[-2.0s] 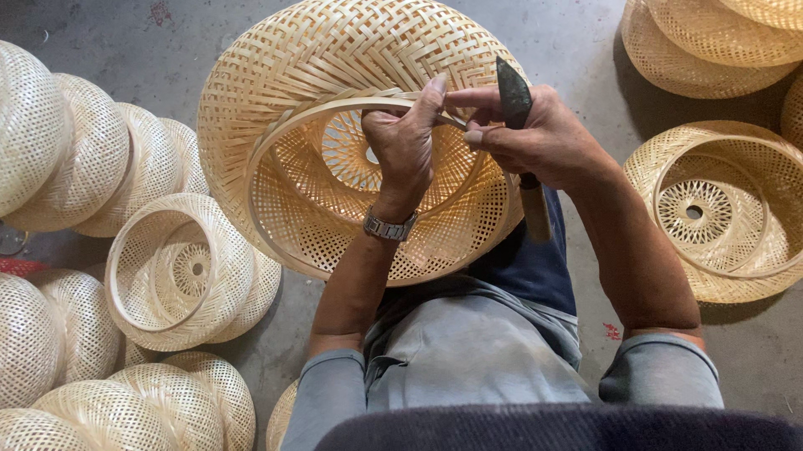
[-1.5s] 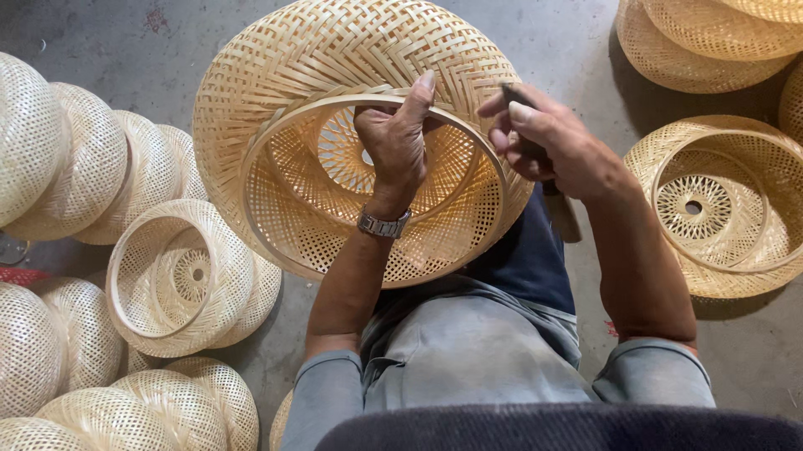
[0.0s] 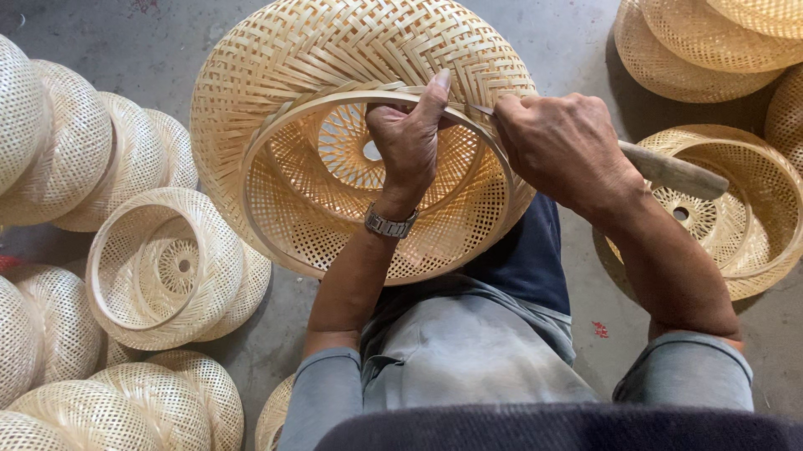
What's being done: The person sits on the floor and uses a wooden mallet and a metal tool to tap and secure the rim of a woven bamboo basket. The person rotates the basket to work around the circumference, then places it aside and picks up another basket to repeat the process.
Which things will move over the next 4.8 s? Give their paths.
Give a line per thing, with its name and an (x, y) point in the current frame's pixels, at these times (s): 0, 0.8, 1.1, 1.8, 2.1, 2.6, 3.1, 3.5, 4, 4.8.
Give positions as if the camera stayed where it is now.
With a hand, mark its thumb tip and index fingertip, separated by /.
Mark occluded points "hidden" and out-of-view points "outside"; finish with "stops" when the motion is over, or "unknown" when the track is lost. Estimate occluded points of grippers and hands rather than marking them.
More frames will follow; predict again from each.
knife with wooden handle: (602, 150) (580, 154) (576, 149) (582, 153) (579, 148) (556, 148) (542, 154) (542, 162) (539, 173) (561, 147)
left hand: (441, 79)/(442, 78) (444, 76)/(445, 71) (449, 78)/(450, 72) (449, 76)/(452, 74) (450, 77)/(451, 74) (449, 75)/(450, 78) (450, 76)/(452, 74) (447, 75)/(451, 71) (461, 79)/(462, 72) (456, 73)/(451, 74)
right hand: (496, 120)/(525, 131) (488, 117)/(516, 121) (488, 105)/(507, 117) (494, 117)/(522, 123) (494, 111)/(511, 126) (508, 123)/(495, 105) (498, 125)/(479, 84) (497, 137)/(477, 86) (494, 154)/(476, 99) (506, 117)/(529, 73)

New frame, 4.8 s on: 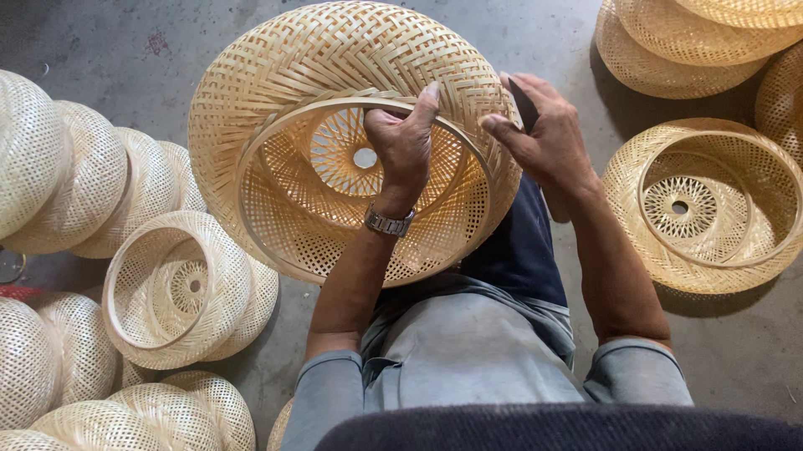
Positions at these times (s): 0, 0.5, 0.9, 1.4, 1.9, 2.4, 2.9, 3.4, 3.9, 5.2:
woven bamboo basket: (356, 143) (354, 143) (353, 144) (356, 144) (354, 144) (355, 144) (356, 145) (355, 145) (349, 148) (389, 152)
knife with wooden handle: (540, 148) (520, 132) (517, 133) (538, 138) (531, 150) (523, 130) (517, 130) (543, 127) (532, 147) (558, 193)
left hand: (432, 86)/(428, 87) (433, 90)/(429, 83) (436, 93)/(435, 88) (436, 93)/(433, 89) (435, 92)/(433, 88) (439, 93)/(440, 91) (442, 95)/(442, 89) (440, 95)/(445, 98) (419, 103)/(432, 112) (414, 105)/(427, 103)
right hand: (483, 123)/(503, 81) (468, 101)/(474, 70) (469, 104)/(483, 64) (490, 106)/(492, 90) (485, 122)/(478, 101) (472, 106)/(483, 68) (479, 109)/(493, 65) (497, 96)/(500, 64) (460, 151)/(482, 83) (507, 189)/(551, 121)

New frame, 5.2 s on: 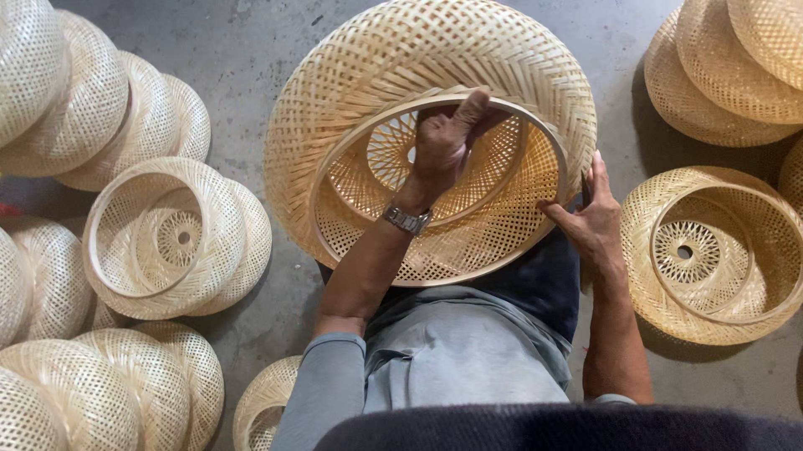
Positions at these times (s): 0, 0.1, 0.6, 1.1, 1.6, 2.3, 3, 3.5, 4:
woven bamboo basket: (430, 140) (429, 141) (427, 138) (417, 135) (411, 135) (412, 130) (412, 129) (409, 132) (413, 140)
knife with wooden handle: (587, 219) (585, 216) (628, 184) (588, 55) (570, 51) (637, 49) (532, 85) (548, 197) (559, 266)
left hand: (476, 99)/(489, 100) (479, 98)/(492, 96) (492, 104)/(504, 102) (503, 123)/(509, 115) (495, 123)/(488, 90) (503, 117)/(517, 106) (498, 114)/(495, 98) (499, 112)/(512, 100) (484, 102)/(496, 83)
right hand: (537, 204)/(596, 147) (538, 203)/(595, 147) (620, 150)/(630, 102) (475, 116)/(433, 70) (474, 112)/(410, 100) (523, 20)/outside (423, 120)/(384, 76) outside (498, 252)/(484, 241)

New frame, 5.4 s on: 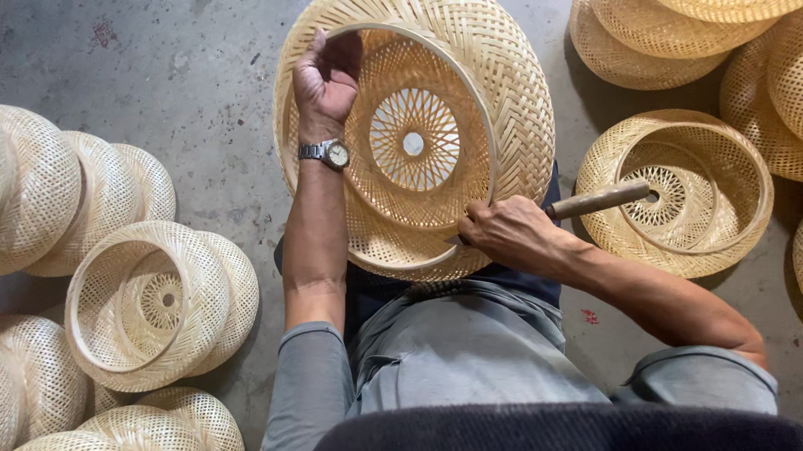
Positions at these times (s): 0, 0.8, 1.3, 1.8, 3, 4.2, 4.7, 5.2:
woven bamboo basket: (414, 132) (488, 162) hidden hidden (696, 234) (707, 226) (612, 202) (612, 202)
knife with wooden handle: (548, 213) (587, 136) hidden hidden (609, 227) hidden (511, 247) (508, 234)
left hand: (317, 30)/(328, 22) (325, 80)/(335, 71) (299, 154)/(309, 150) (365, 202)/(372, 202) (387, 245)/(393, 248) (389, 231)/(398, 230) (276, 129)/(289, 122) (239, 153)/(261, 134)
right hand: (480, 230)/(480, 219) (485, 175)/(505, 169) unknown

